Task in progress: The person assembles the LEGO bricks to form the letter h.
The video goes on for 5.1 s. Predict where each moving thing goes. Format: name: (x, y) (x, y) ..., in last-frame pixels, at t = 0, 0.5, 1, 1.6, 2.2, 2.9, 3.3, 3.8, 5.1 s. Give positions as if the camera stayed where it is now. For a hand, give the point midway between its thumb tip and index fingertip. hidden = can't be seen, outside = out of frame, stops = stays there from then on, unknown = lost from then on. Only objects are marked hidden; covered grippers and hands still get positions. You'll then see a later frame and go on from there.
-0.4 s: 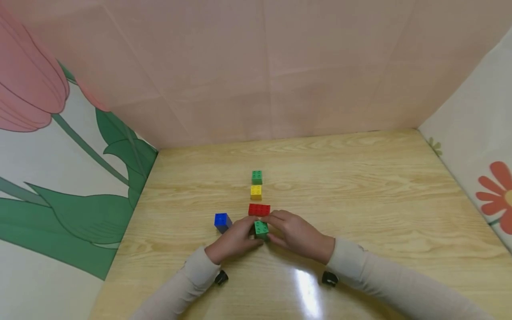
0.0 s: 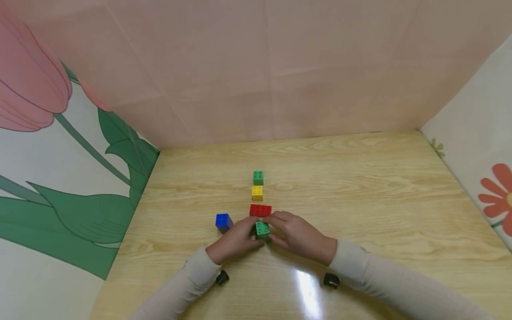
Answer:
left hand: (276, 232) (276, 232) (278, 229) (267, 216) (250, 209) (236, 214) (234, 219) (235, 221) (243, 223)
right hand: (275, 230) (275, 230) (272, 230) (276, 218) (279, 213) (280, 213) (277, 211) (277, 210) (282, 209)

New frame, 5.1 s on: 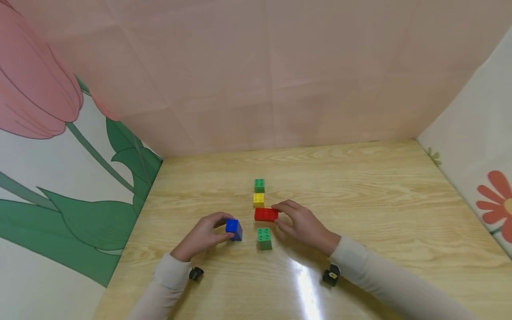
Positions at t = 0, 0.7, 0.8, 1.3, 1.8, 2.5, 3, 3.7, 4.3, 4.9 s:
blue LEGO brick stack: (234, 229) (238, 229) (238, 229) (239, 229) (240, 230) (242, 233) (243, 236) (246, 242) stops
long red LEGO brick: (266, 214) (266, 212) (266, 212) (263, 214) (262, 218) (255, 222) (253, 225) (250, 231) stops
left hand: (245, 228) (249, 228) (249, 228) (250, 228) (251, 228) (253, 232) (256, 235) stops
right hand: (283, 215) (283, 212) (283, 213) (281, 215) (279, 218) (273, 224) (271, 228) (269, 232) stops

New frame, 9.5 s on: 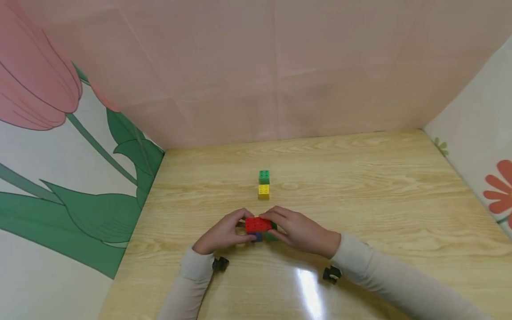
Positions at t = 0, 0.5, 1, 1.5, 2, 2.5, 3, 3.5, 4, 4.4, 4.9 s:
right hand: (273, 226) (276, 227) (276, 228) (274, 229) (274, 227) (274, 227) (275, 226) (274, 225) (274, 221) (276, 200) (274, 190)

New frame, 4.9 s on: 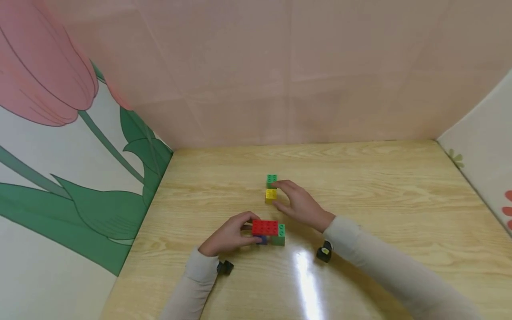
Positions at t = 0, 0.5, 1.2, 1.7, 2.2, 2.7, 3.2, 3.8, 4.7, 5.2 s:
yellow square LEGO brick: (271, 196) (271, 196) (270, 197) (272, 195) (265, 200) (258, 213) (257, 219) (257, 222) stops
right hand: (281, 194) (281, 194) (282, 196) (283, 196) (276, 201) (269, 214) (269, 221) (268, 223) stops

